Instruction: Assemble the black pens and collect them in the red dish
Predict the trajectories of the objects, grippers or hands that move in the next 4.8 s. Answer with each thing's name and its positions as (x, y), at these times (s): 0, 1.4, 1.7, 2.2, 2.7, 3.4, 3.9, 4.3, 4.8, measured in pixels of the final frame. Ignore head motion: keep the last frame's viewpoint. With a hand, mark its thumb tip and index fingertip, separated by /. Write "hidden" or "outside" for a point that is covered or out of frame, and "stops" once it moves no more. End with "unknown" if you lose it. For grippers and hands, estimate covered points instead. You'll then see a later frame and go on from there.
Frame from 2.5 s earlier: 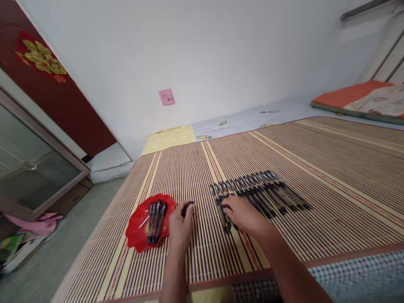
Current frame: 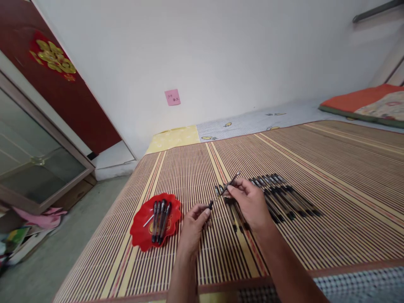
black pen barrel: (205, 214) (207, 216) (207, 214) (207, 214) (209, 216) (208, 222) stops
black pen refill with tip: (229, 185) (230, 185) (230, 183) (230, 183) (223, 189) (214, 203) stops
right hand: (226, 185)/(229, 187) (230, 184)/(232, 185) (230, 184)/(232, 185) (230, 184)/(231, 185) (223, 189)/(224, 191) (217, 197)/(212, 196) (217, 196)/(214, 197) (216, 196)/(214, 199) (215, 198)/(215, 201)

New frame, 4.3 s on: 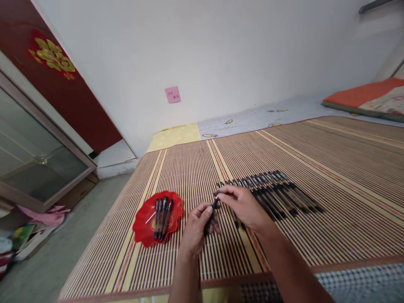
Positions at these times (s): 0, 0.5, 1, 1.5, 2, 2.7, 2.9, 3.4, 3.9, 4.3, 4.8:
black pen barrel: (210, 219) (211, 220) (211, 221) (210, 218) (188, 205) (195, 203) (201, 204) (205, 207) (204, 210) (206, 211) (183, 204)
clear and black pen cap: hidden hidden hidden hidden hidden (215, 192) (223, 179) (218, 183) (209, 197) (210, 199) (185, 193)
left hand: (214, 206)/(217, 208) (215, 207)/(217, 210) (216, 209)/(216, 210) (213, 207)/(210, 210) (187, 197)/(188, 200) (200, 203)/(197, 202) (206, 204)/(203, 204) (207, 204)/(208, 204) (210, 207)/(204, 206) (212, 208)/(205, 207) (188, 205)/(183, 206)
right hand: (218, 193)/(215, 196) (217, 195)/(217, 198) (219, 195)/(217, 198) (223, 192)/(219, 195) (221, 192)/(218, 192) (217, 200)/(212, 194) (222, 182)/(222, 175) (217, 185)/(217, 177) (210, 198)/(209, 193) (210, 201)/(211, 197) (213, 197)/(211, 191)

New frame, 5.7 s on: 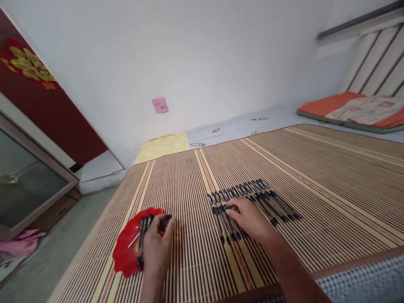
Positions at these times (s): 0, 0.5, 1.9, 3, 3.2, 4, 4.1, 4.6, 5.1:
black pen barrel: (150, 231) (149, 244) stops
clear and black pen cap: (159, 221) (153, 227) stops
black pen barrel: (218, 226) (206, 228) (190, 226) (192, 226) (192, 226) (202, 233) stops
black pen refill with tip: (225, 227) hidden (218, 222) (205, 214) (205, 217) (218, 200) (218, 200) (220, 200) (206, 213)
left hand: (173, 219)/(170, 219) (199, 226)/(198, 233) (193, 223)/(190, 226) (206, 229)/(204, 229) (207, 231)/(205, 231) (205, 224)/(214, 225) (205, 225)/(214, 224) (207, 227)/(214, 223) (205, 226)/(211, 222)
right hand: (226, 210)/(225, 212) (217, 230)/(213, 232) (217, 212)/(213, 212) (208, 202)/(206, 203) (206, 203)/(206, 208) (229, 185)/(227, 187) (229, 186)/(227, 187) (229, 186)/(225, 186) (211, 205)/(204, 202)

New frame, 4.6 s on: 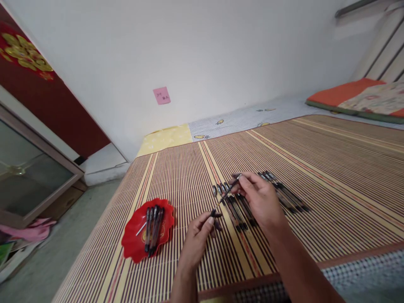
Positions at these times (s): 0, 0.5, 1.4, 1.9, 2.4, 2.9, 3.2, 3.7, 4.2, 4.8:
black pen refill with tip: (229, 190) (214, 203) (213, 205) stops
right hand: (238, 176)/(233, 176) (219, 195)/(211, 192) (216, 203)/(210, 200) (215, 203)/(212, 203) (215, 201)/(211, 200) (215, 202)/(211, 201) (215, 199)/(213, 201) (214, 201)/(212, 201) (215, 201)/(213, 204) (214, 202)/(215, 206)

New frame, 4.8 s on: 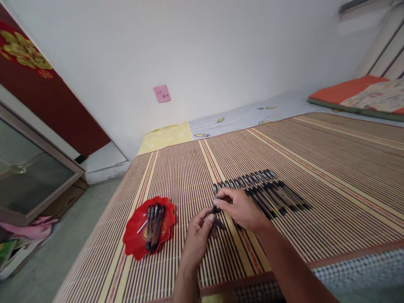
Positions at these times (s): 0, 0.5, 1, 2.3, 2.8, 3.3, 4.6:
black pen barrel: (211, 222) (194, 213) (195, 215) (203, 217) (204, 218) (145, 218) (155, 223)
clear and black pen cap: (215, 188) (215, 188) (208, 213) (205, 202) (205, 205) (143, 205) (159, 210)
left hand: (217, 214)/(220, 211) (195, 206)/(197, 206) (197, 206)/(198, 205) (211, 215)/(207, 208) (212, 214)/(211, 210) (146, 214)/(146, 214) (155, 208)/(158, 211)
right hand: (215, 200)/(216, 204) (223, 199)/(216, 190) (212, 209)/(211, 207) (208, 201)/(203, 196) (208, 205)/(203, 201) (214, 197)/(210, 192) (235, 202)/(235, 207)

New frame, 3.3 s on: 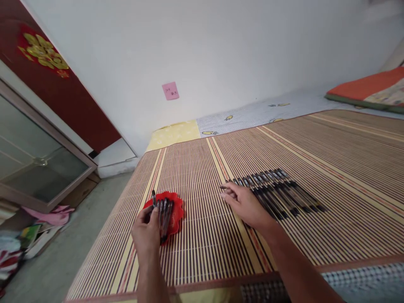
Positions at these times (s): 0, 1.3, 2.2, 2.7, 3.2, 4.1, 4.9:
black pen barrel: (155, 210) (165, 215) (163, 220) stops
clear and black pen cap: (154, 198) (169, 203) (166, 204) stops
black pen barrel: hidden (242, 210) (216, 207) (204, 214) (204, 214) (201, 206) (208, 209)
black pen refill with tip: hidden (248, 214) hidden hidden (234, 204) (215, 199) (223, 196)
left hand: (156, 207)/(156, 207) (165, 201)/(168, 205) (208, 202)/(207, 206) (202, 201)/(205, 206) (203, 201)/(206, 208) (217, 206)/(214, 204) (223, 213)/(220, 211)
right hand: (222, 193)/(218, 189) (244, 200)/(243, 204) (224, 213)/(224, 214) (239, 194)/(233, 191) (235, 198)/(226, 198) (215, 196)/(216, 198) (226, 184)/(222, 186)

